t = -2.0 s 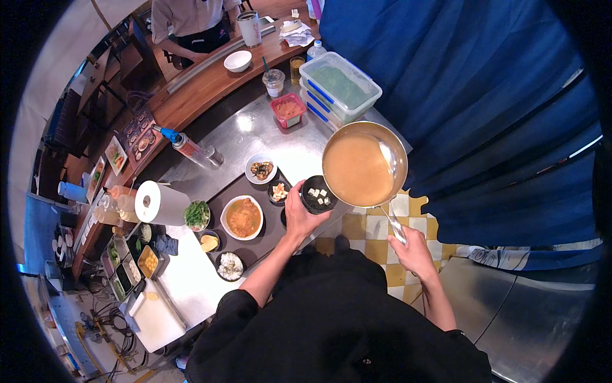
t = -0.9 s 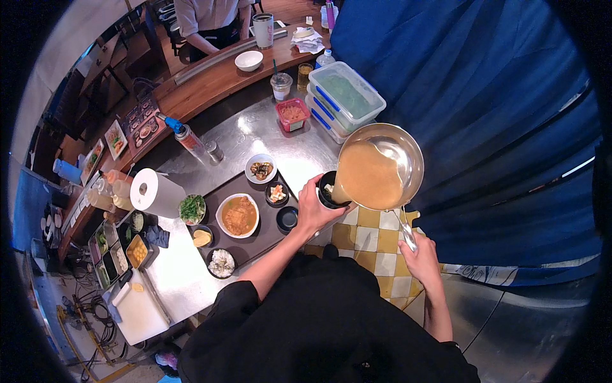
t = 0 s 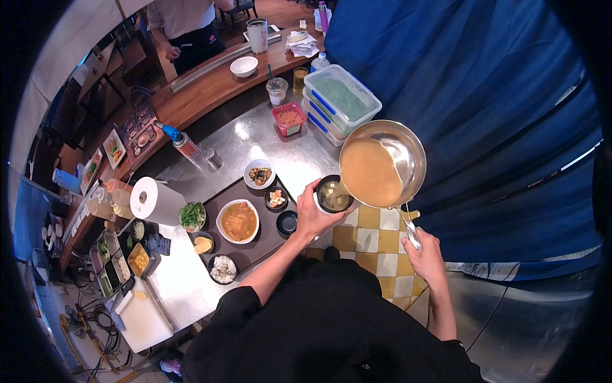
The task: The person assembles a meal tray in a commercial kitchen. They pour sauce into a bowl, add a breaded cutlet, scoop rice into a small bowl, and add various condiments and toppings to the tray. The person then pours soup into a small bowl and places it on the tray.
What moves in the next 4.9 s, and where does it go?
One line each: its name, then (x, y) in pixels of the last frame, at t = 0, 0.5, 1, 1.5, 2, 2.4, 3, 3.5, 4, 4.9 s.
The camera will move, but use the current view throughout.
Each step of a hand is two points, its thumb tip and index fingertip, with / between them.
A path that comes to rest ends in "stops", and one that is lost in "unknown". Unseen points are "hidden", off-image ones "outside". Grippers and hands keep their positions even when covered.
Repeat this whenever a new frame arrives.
steel saucepan of soup: (382, 165) (383, 166) (384, 166) (384, 167) (386, 178) (395, 196) (396, 199) (395, 198) stops
black soup bowl: (334, 194) (335, 194) (336, 194) (336, 194) (324, 204) (321, 201) (324, 200) (324, 200) (324, 200) (318, 206)
black bowl lid: (288, 223) (288, 223) (288, 223) (288, 223) (288, 223) (288, 223) (281, 221) (331, 256) (321, 201) (318, 204)
right hand: (405, 240)/(414, 244) (406, 241)/(415, 245) (406, 240)/(415, 244) (407, 238)/(414, 245) (407, 239)/(414, 244) (417, 251)/(424, 255) (418, 255)/(424, 259) (414, 256)/(421, 261) (416, 252)/(423, 257) (415, 250)/(423, 255)

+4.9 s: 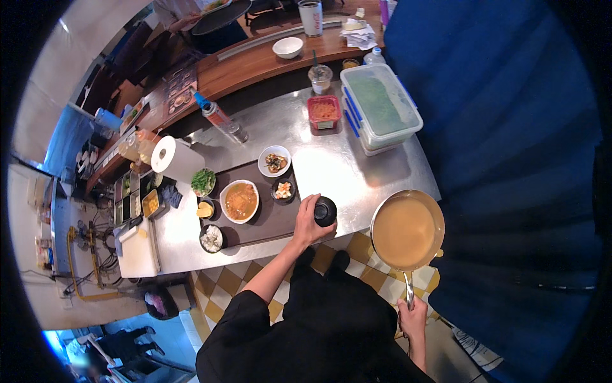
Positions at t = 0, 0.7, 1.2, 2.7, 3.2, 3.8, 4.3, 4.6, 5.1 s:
steel saucepan of soup: (407, 231) (371, 223) (335, 224) (129, 331) (109, 347) (84, 313) (81, 288) stops
black soup bowl: (323, 214) (294, 216) (288, 220) stops
black bowl lid: (324, 211) (293, 213) (286, 218) stops
left hand: (333, 225)/(319, 195) (308, 224)/(283, 199) (277, 297)/(261, 287) outside outside (166, 382)/outside (133, 359)/(136, 362) (129, 351)/(132, 354) (122, 330)/(124, 331)
right hand: (401, 301)/(406, 309) (392, 290)/(398, 296) (384, 284)/(393, 287) (152, 331)/(153, 329) (128, 347)/(130, 347) (101, 318)/(103, 319) (95, 295)/(97, 297) (93, 292)/(96, 295) (116, 333)/(120, 332)

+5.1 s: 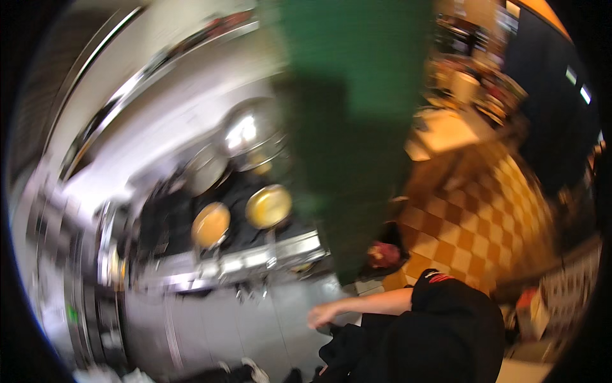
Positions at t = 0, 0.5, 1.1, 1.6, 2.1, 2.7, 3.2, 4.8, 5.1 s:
picture menu: (446, 60) (446, 60) (446, 60) (446, 60) (446, 60) (443, 64) (438, 62) (475, 60) (475, 60)
left hand: (292, 325)/(291, 329) (402, 263)/(396, 267) (483, 136)/(480, 136) (475, 130)/(473, 130) (450, 69)/(445, 68) (440, 69)/(432, 70) (434, 63)/(428, 64) (494, 91)/(492, 91) (481, 123)/(477, 123)
right hand: (307, 323)/(311, 320) (494, 228)/(490, 227) (539, 167)/(538, 169) (510, 105)/(509, 105) (477, 77)/(475, 74) (467, 75)/(467, 74) (468, 75)/(468, 74) (497, 115)/(496, 116) (500, 120)/(497, 118)

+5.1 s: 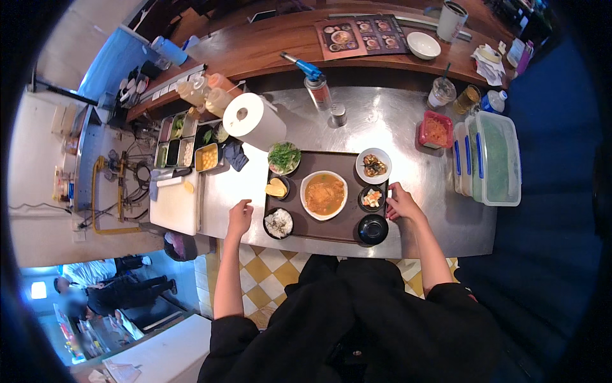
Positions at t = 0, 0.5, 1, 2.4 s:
black soup bowl: (372, 231) (372, 231) (374, 232) (329, 90)
black bowl lid: (373, 229) (373, 229) (374, 230) (326, 82)
brown meal tray with dishes: (326, 197) (328, 196) (327, 201) (261, 80)
left hand: (251, 209)/(251, 202) (271, 199)/(269, 186) (269, 205)/(268, 193) (192, 104)/(191, 91)
right hand: (387, 200)/(389, 190) (388, 207)/(391, 191) (391, 210)/(393, 195) (363, 74)/(366, 56)

